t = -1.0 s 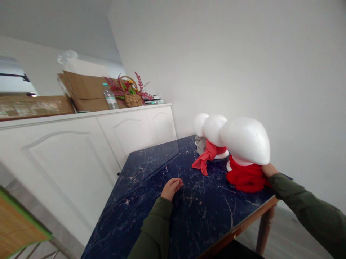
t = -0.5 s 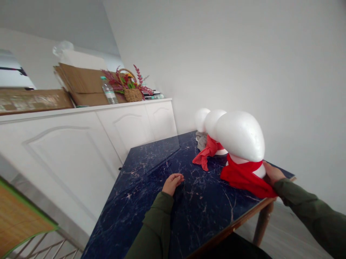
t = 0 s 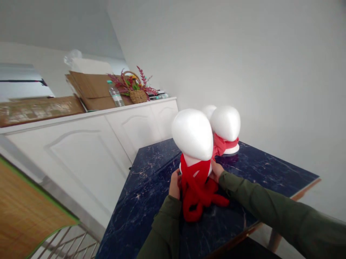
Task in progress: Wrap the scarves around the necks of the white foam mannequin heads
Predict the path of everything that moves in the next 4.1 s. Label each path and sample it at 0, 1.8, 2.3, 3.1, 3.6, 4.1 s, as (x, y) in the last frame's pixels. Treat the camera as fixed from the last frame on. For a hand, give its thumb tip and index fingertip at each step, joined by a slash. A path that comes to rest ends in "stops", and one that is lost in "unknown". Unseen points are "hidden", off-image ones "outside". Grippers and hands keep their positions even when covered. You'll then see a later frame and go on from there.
white foam mannequin head: (193, 138) (185, 143) (185, 143) (186, 146) (179, 147) (120, 159)
bright red scarf: (197, 189) (186, 180) (194, 178) (195, 186) (194, 188) (186, 190)
left hand: (176, 170)/(181, 169) (170, 172)/(172, 171) (139, 178)/(141, 177) (186, 174)/(177, 166) (187, 167)/(177, 160) (139, 175)/(125, 178)

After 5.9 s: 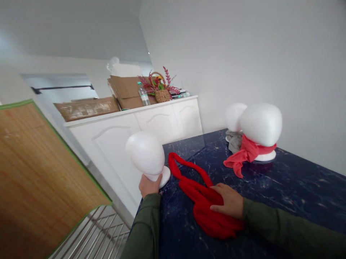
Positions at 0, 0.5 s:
bright red scarf: (208, 205) (182, 215)
right hand: (212, 210)/(210, 189) (195, 244)/(185, 221)

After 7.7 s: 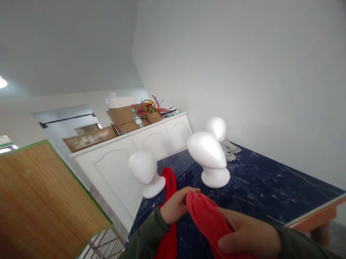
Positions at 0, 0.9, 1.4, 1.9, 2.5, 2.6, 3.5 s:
white foam mannequin head: (209, 156) (207, 155) (206, 155) (171, 167) (128, 194) (129, 192) (134, 187)
coral pink scarf: (210, 219) (183, 202) stops

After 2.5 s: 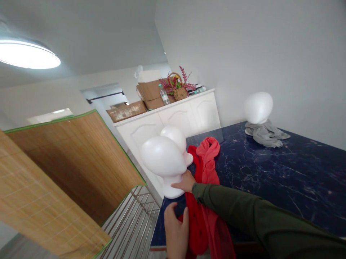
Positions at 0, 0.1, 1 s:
white foam mannequin head: (165, 161) (165, 159) (170, 156)
left hand: (185, 208)/(177, 203) (181, 198)/(167, 191) (180, 186)/(166, 176)
right hand: (172, 186)/(177, 170) (173, 184)/(178, 168) (189, 194)/(188, 175)

